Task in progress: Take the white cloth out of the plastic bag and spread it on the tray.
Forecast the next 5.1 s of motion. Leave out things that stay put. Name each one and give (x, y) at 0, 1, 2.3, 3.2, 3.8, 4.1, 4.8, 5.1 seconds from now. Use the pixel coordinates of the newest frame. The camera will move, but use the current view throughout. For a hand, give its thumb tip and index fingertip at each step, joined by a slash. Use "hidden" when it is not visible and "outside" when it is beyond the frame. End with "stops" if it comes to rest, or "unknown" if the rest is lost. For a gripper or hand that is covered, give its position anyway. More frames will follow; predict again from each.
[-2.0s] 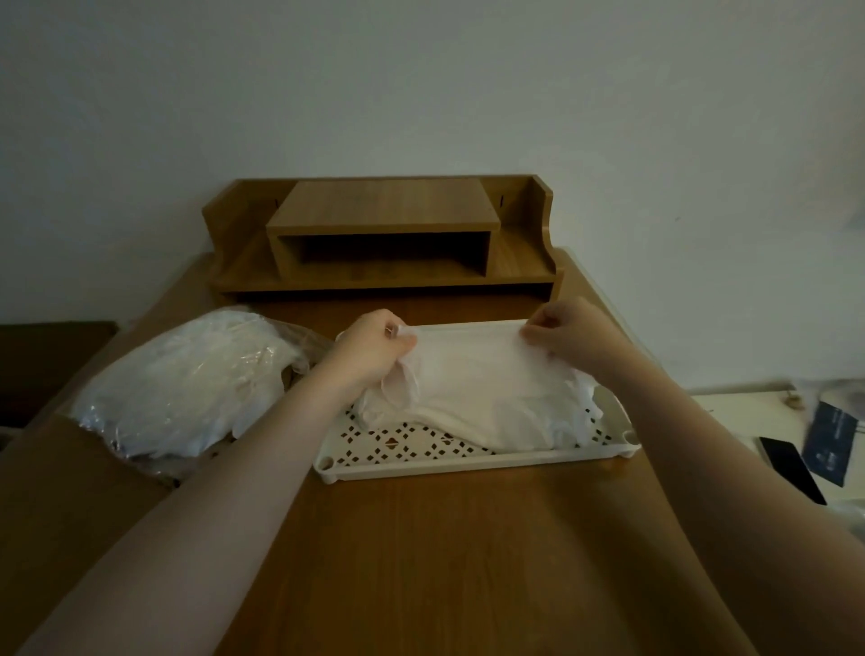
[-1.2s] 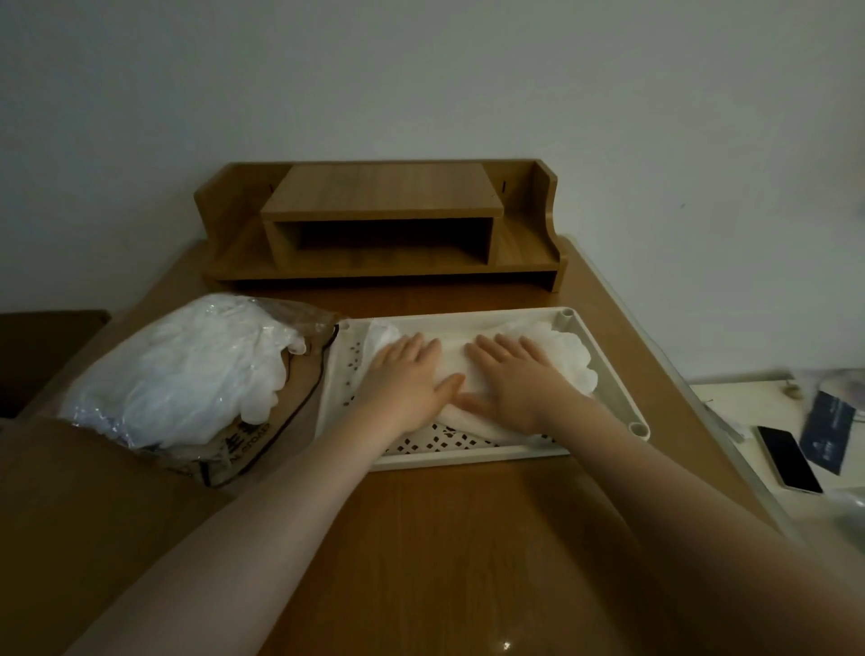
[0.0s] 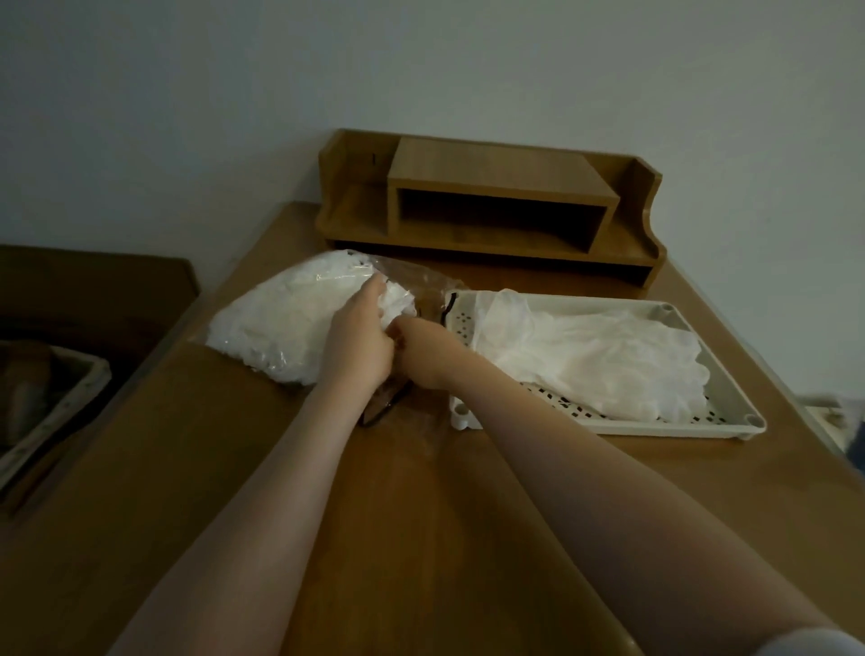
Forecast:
white translucent glove: (399, 308) (464, 303) (583, 312) (635, 342) (599, 347) (597, 354) (582, 351) (620, 364)
left hand: (376, 325)/(379, 266) (390, 337)/(388, 314) (610, 272)/(620, 272) (602, 220)/(605, 249) (521, 280)/(498, 283) (562, 277)/(551, 244) (549, 349)/(530, 300) (441, 309)/(453, 310)
right hand: (397, 348)/(387, 333) (544, 276)/(531, 268) (596, 282)/(579, 254) (672, 330)/(637, 343) (647, 294)/(649, 313) (636, 286)/(631, 278) (570, 337)/(583, 292) (481, 293)/(461, 297)

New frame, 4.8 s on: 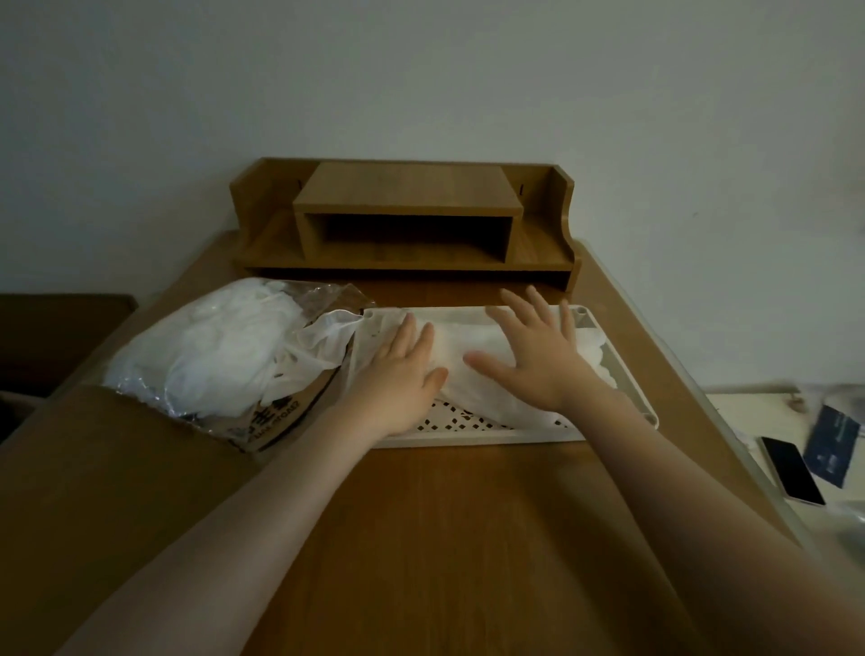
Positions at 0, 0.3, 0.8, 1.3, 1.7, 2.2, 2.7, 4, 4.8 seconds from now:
white translucent glove: (476, 363) (499, 375) (499, 375) (499, 375) (499, 375) hidden hidden hidden hidden
white translucent glove: (318, 345) (323, 341) (333, 334) (397, 347) (414, 354) (494, 347) (533, 344) (503, 359) (491, 365)
left hand: (446, 363)/(432, 315) (326, 333)/(341, 332) (317, 362)/(304, 308) (333, 343)/(349, 303) (468, 276)/(457, 236) (472, 207)/(470, 239) (467, 233)/(475, 256) (476, 336)/(468, 335) (484, 349)/(490, 316)
right hand: (461, 350)/(483, 304) (356, 315)/(342, 320) (353, 314)/(354, 321) (422, 243)/(417, 249) (461, 236)/(436, 247) (476, 279)/(464, 282) (549, 289)/(537, 316) (521, 362)/(492, 340) (460, 388)/(481, 329)

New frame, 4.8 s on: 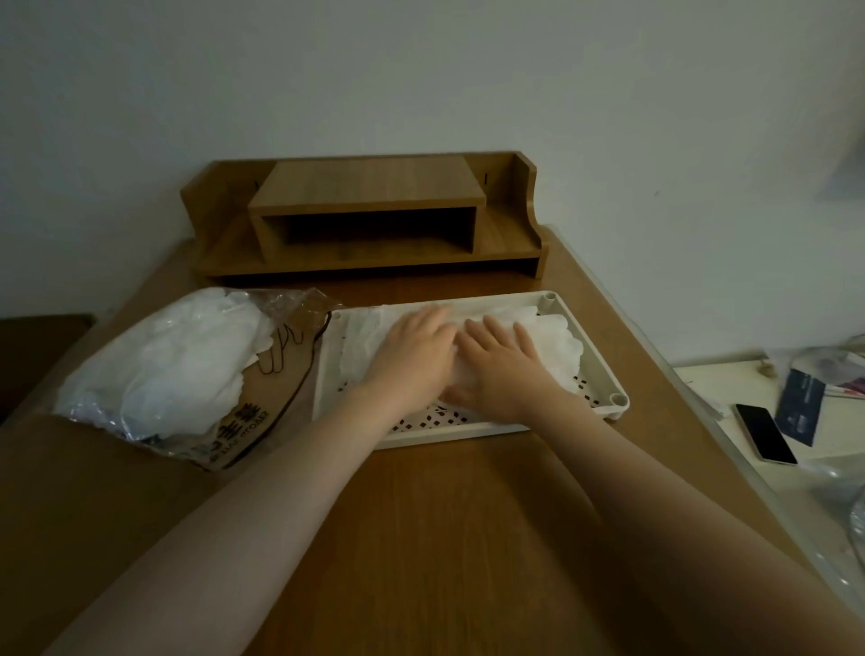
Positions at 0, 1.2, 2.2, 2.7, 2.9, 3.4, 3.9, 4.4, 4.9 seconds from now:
white translucent glove: hidden (215, 338) (237, 359) (236, 336) (273, 305) (341, 329) (451, 331) (498, 373) (487, 362)
clear plastic bag of gloves: (186, 373) (140, 369) (137, 378) (151, 376) (150, 374) (176, 373) stops
left hand: (455, 342)/(459, 309) (173, 309)/(188, 296) (243, 338)/(235, 340) (282, 363)/(254, 326) (258, 374)/(239, 329) (441, 253)/(411, 197) (415, 241)/(450, 240) (443, 291)/(428, 274) (395, 309)/(410, 300)
right hand: (434, 384)/(451, 322) (245, 359)/(257, 335) (252, 336)/(277, 332) (322, 287)/(303, 303) (386, 237)/(361, 256) (394, 195)/(372, 204) (451, 248)/(446, 287) (486, 309)/(491, 335) (527, 311)/(512, 321)

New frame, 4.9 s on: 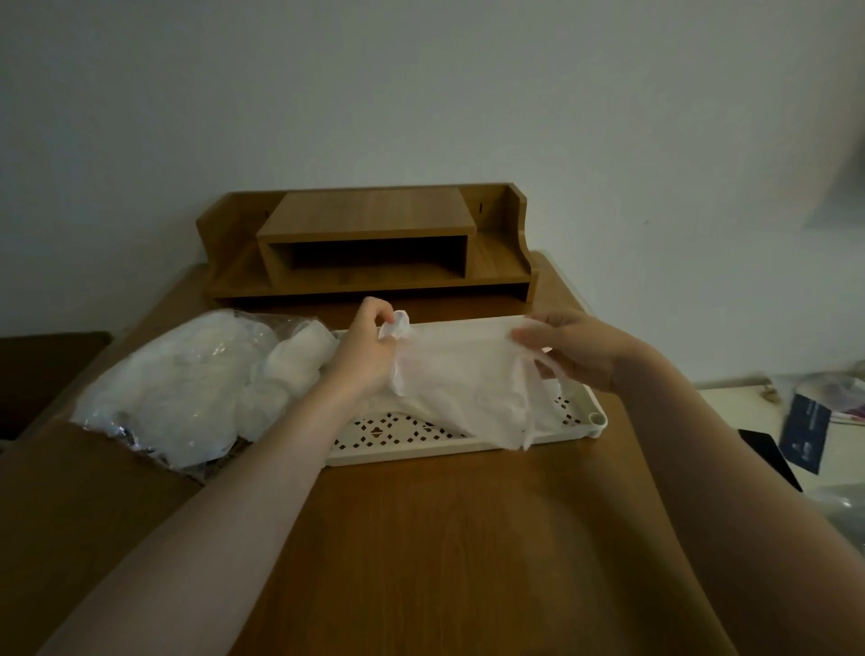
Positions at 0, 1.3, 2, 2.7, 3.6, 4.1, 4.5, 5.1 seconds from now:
white translucent glove: (466, 379) (467, 377) (412, 377) (457, 374) (457, 374) hidden hidden hidden
white translucent glove: (300, 354) (300, 354) (300, 354) (289, 345) (409, 353) (446, 379) (467, 372) (456, 373)
clear plastic bag of gloves: (189, 388) (189, 388) (189, 388) (176, 384) (163, 382) stops
left hand: (387, 330)/(400, 322) (450, 372)/(430, 340) (387, 384)/(389, 345) (322, 414)/(333, 378) (305, 288)/(313, 318) (402, 329)/(412, 329) (404, 321)/(411, 318) (381, 317)/(373, 320)
right hand: (507, 333)/(495, 342) (515, 359)/(518, 355) (415, 331)/(416, 327) (345, 305)/(337, 314) (421, 298)/(402, 308) (449, 303)/(420, 344) (506, 332)/(478, 340) (502, 331)/(508, 339)

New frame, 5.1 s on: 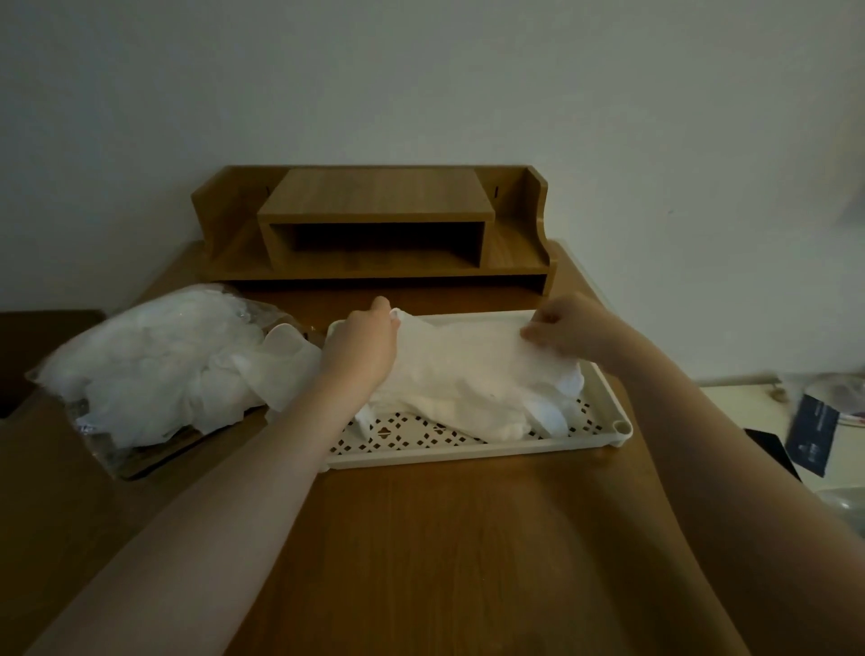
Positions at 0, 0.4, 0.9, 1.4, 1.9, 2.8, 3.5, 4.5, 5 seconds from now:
white translucent glove: (470, 372) (466, 379) (478, 377) (475, 380) (441, 390) stops
white translucent glove: (284, 368) (284, 368) (284, 368) (284, 368) (284, 368) (311, 397) (429, 355) (452, 351) (467, 353)
left hand: (392, 309)/(382, 312) (396, 324)/(379, 301) (463, 371)/(461, 343) (462, 366)/(426, 324) (386, 327)/(404, 302) (276, 333)/(296, 318) (352, 322)/(363, 315) (423, 243)/(436, 280) (406, 278)/(414, 296)
right hand: (521, 329)/(527, 337) (509, 319)/(518, 302) (510, 381)/(516, 376) (498, 339)/(480, 312) (440, 337)/(432, 329) (325, 375)/(341, 391) (468, 316)/(458, 334) (497, 309)/(475, 333) (524, 318)/(506, 326)

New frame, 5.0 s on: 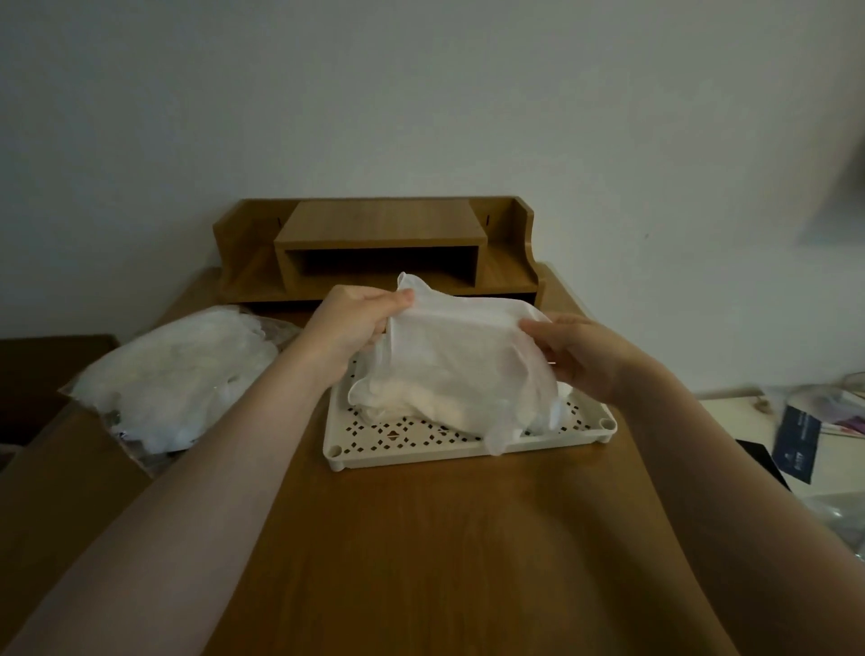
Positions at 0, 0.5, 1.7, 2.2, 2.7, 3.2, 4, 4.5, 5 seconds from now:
white translucent glove: (466, 358) (493, 268) (463, 379) (457, 383) (478, 386) stops
white translucent glove: hidden hidden hidden (265, 386) (270, 382) (274, 378) (313, 357) (359, 340) (419, 350)
clear plastic bag of gloves: (176, 381) (176, 381) (176, 381) (176, 381) (176, 381) (157, 382) stops
left hand: (413, 292)/(420, 307) (424, 272)/(446, 277) (453, 350)/(460, 315) (449, 402)/(396, 345) (303, 329)/(323, 319) (229, 338)/(255, 328) (293, 381)/(287, 363) (276, 351)/(285, 319) (418, 290)/(424, 284)
right hand: (516, 326)/(501, 333) (547, 254)/(547, 276) (441, 373)/(459, 320) (467, 430)/(501, 342) (329, 362)/(326, 361) (275, 360)/(271, 366) (370, 311)/(349, 313) (397, 273)/(379, 270) (442, 250)/(430, 281)

